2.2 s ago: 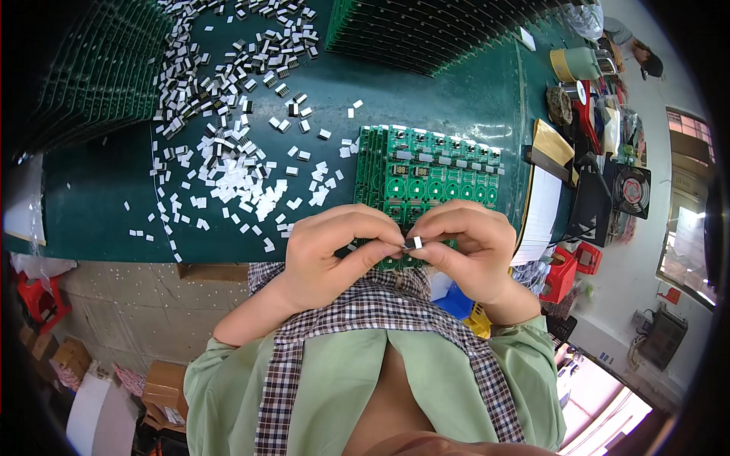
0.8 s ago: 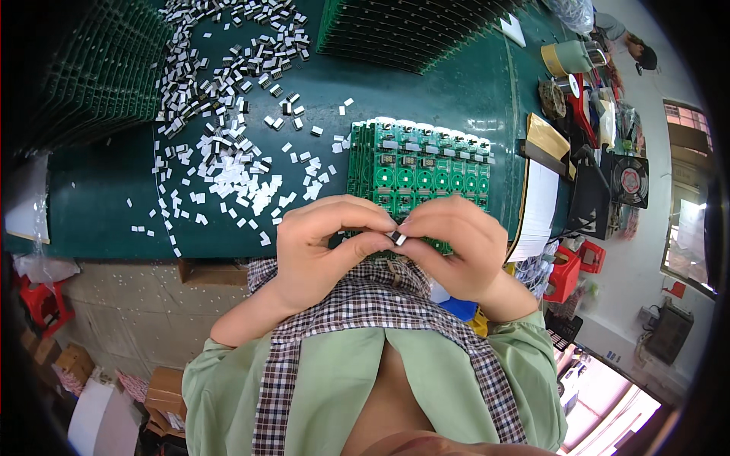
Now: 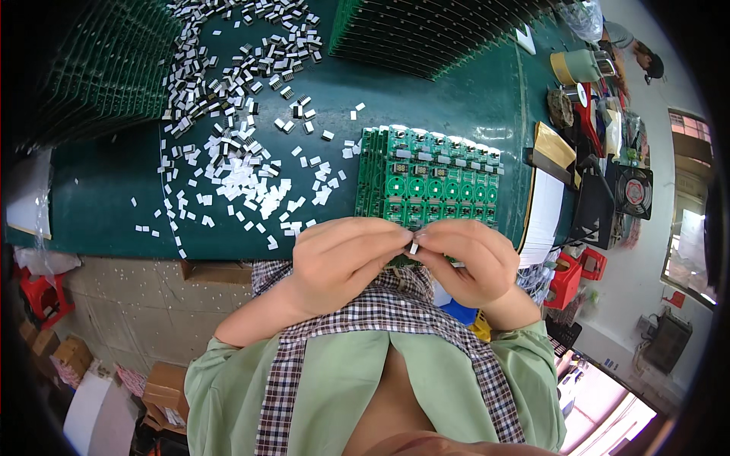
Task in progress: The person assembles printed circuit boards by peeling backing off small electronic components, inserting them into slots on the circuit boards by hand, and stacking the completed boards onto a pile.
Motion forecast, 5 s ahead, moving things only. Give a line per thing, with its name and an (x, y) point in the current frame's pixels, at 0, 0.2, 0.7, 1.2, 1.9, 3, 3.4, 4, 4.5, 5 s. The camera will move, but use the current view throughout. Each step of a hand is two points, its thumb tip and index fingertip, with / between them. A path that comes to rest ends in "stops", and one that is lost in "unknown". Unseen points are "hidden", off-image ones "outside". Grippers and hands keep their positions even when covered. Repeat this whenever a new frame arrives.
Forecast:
small black-and-white display module: (413, 246) (413, 241) (457, 173) stops
small black-and-white display module: hidden hidden hidden (408, 242) (416, 247) (416, 246) (476, 174) stops
small black-and-white display module: hidden hidden hidden hidden hidden hidden hidden (318, 186) (419, 251) (427, 267)
left hand: (389, 250)/(401, 233) (387, 243)/(397, 232) (314, 166)/(316, 155) (390, 241)/(405, 204) (395, 241)/(404, 226) (388, 242)/(401, 235) (271, 169)/(265, 154) (304, 195)/(304, 179) (401, 250)/(406, 231) (408, 261)/(410, 254)
right hand: (415, 249)/(420, 234) (419, 243)/(427, 233) (468, 184)/(465, 169) (406, 252)/(415, 231) (414, 246)/(422, 235) (421, 247)/(427, 238) (487, 183)/(486, 170) (486, 192)/(477, 173) (416, 266)/(426, 242) (423, 265)/(435, 252)

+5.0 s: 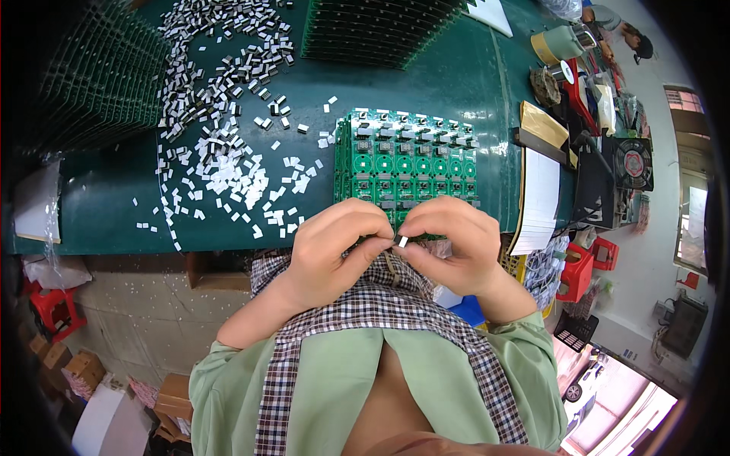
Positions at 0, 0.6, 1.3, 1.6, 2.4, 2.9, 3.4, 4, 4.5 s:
small black-and-white display module: (401, 242) (411, 231) (458, 155) stops
small black-and-white display module: (302, 128) (302, 128) (301, 132) (319, 160) (413, 239) (428, 226) (473, 158) stops
left hand: (386, 241)/(385, 231) (387, 230)/(395, 222) (291, 139)/(294, 127) (307, 168)/(308, 151) (394, 242)/(394, 229) (398, 231)/(411, 219) (277, 143)/(278, 135) (385, 236)/(385, 219) (381, 238)/(386, 211)
right hand: (402, 243)/(409, 227) (417, 236)/(422, 221) (473, 165)/(466, 151) (469, 165)/(465, 152) (406, 249)/(415, 229) (428, 234)/(438, 219) (480, 170)/(478, 158) (397, 244)/(404, 222) (396, 249)/(397, 229)

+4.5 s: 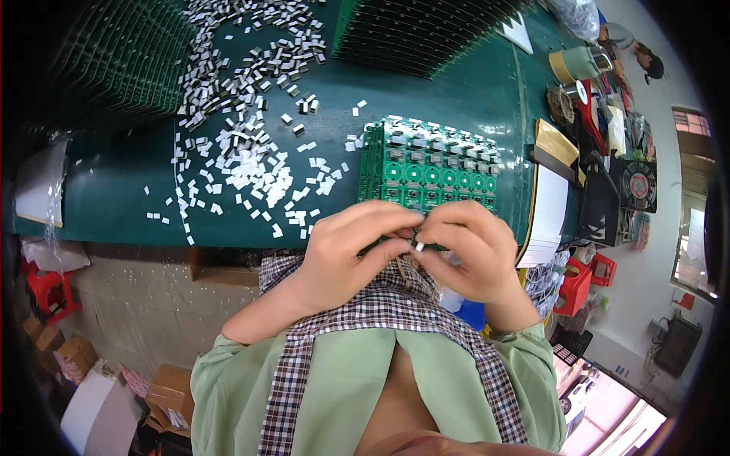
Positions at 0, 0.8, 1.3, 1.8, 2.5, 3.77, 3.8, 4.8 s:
small black-and-white display module: (417, 244) (395, 225) hidden hidden hidden (393, 223) stops
small black-and-white display module: hidden hidden (395, 253) (418, 251) (421, 255) (415, 222) stops
small black-and-white display module: hidden hidden hidden hidden hidden (340, 160) (342, 163) (381, 214)
left hand: (404, 244)/(413, 218) (305, 144)/(306, 129) (382, 256)/(410, 210) (402, 253)/(408, 229) (406, 263)/(408, 254) (324, 169)/(323, 150) (328, 175)/(328, 155) (371, 222)/(379, 202)
right hand: (418, 256)/(423, 236) (415, 242)/(404, 221) (399, 264)/(398, 241) (414, 257)/(423, 236) (422, 261)/(426, 244) (432, 238)/(422, 219) (433, 237)/(422, 219) (433, 232)/(422, 216)

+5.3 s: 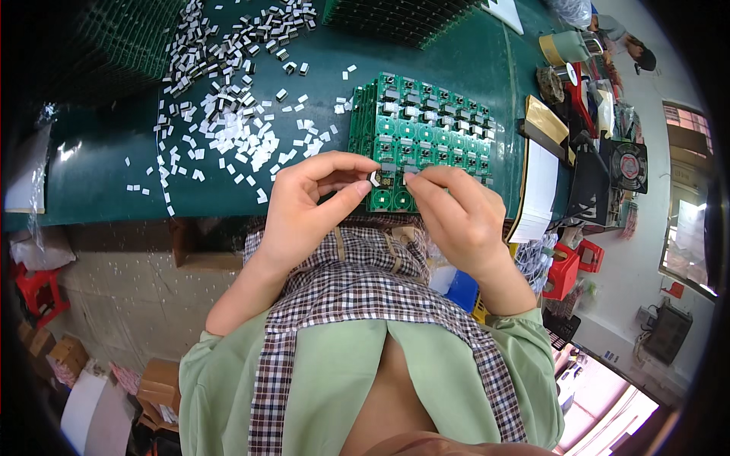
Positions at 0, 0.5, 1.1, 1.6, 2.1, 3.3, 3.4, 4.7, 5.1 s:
small black-and-white display module: (375, 179) (374, 174) (410, 221) (422, 242) (420, 223) (427, 182) stops
small black-and-white display module: hidden hidden hidden hidden hidden (352, 160) (364, 174) (422, 225) (448, 185)
left hand: (364, 185)/(373, 165) (365, 181)/(372, 159) (387, 231)/(388, 205) (401, 240)/(402, 231) (401, 225)/(405, 214) (341, 166)/(348, 146) (354, 185)/(363, 161) (400, 230)/(408, 215) (265, 111)/(261, 86)
right hand: (427, 199)/(416, 177) (422, 197)/(414, 174) (405, 226)/(411, 210) (406, 244)/(417, 226) (419, 229)/(432, 217) (438, 201)/(432, 180) (440, 200)/(431, 181) (421, 229)/(434, 217) (460, 195)/(460, 181)

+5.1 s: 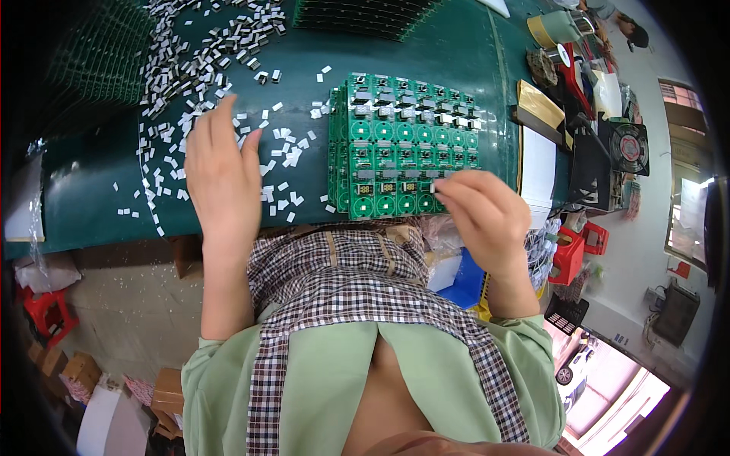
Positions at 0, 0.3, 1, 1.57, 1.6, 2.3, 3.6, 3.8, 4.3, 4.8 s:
small black-and-white display module: hidden hidden (398, 238) (410, 253) (412, 252) (446, 189) (449, 187) hidden hidden hidden
small black-and-white display module: hidden hidden hidden hidden hidden hidden (247, 152) (348, 181) (400, 208) (426, 228)
left hand: (240, 128)/(233, 103) (227, 134)/(226, 113) (387, 245)/(391, 208) (389, 249)/(392, 239) (388, 249)/(390, 239) (285, 154)/(292, 130) (235, 147)/(226, 106) (338, 176)/(341, 138) (388, 221)/(397, 189) (407, 234)/(411, 215)
right hand: (448, 195)/(447, 182) (447, 199)/(441, 185) (403, 245)/(404, 230) (395, 264)/(410, 237) (395, 262)/(410, 237) (454, 193)/(459, 180) (446, 212)/(456, 184) (376, 238)/(390, 191) (399, 219)/(414, 201) (420, 234)/(435, 219)

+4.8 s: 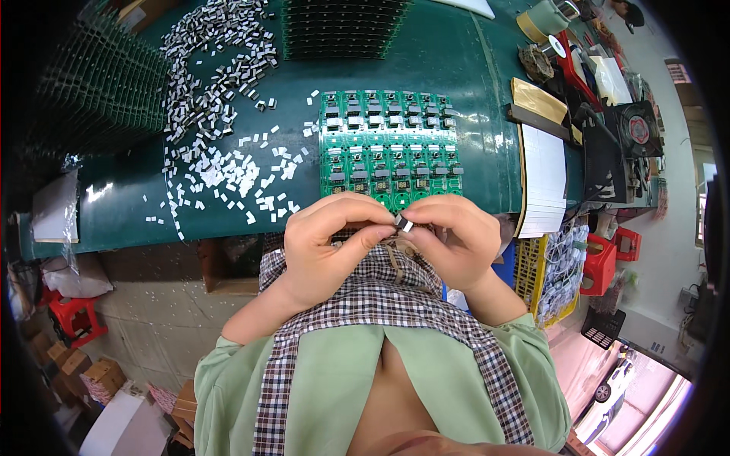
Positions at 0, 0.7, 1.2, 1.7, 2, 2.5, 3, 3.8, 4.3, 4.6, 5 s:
small black-and-white display module: (404, 223) (409, 253) (426, 238) (443, 185) stops
small black-and-white display module: (260, 105) (260, 105) (260, 105) (259, 104) (258, 103) (411, 230) (415, 243) (418, 252) (418, 256) (412, 252) (414, 262)
left hand: (386, 230)/(386, 211) (396, 249)/(395, 239) (409, 244)/(410, 230) (257, 108)/(260, 94) (250, 104)/(255, 95) (399, 232)/(404, 212) (400, 246)/(400, 231) (396, 248)/(403, 240) (405, 248)/(413, 234) (392, 254)/(397, 243) (397, 258)/(399, 251)
right hand: (401, 230)/(410, 213) (400, 257)/(406, 238) (424, 243)/(434, 232) (462, 196)/(455, 182) (461, 202)/(450, 182) (408, 243)/(414, 218) (413, 251)/(416, 236) (414, 256)/(420, 236) (417, 255)/(424, 243) (432, 244)/(437, 233) (413, 267)/(417, 245)

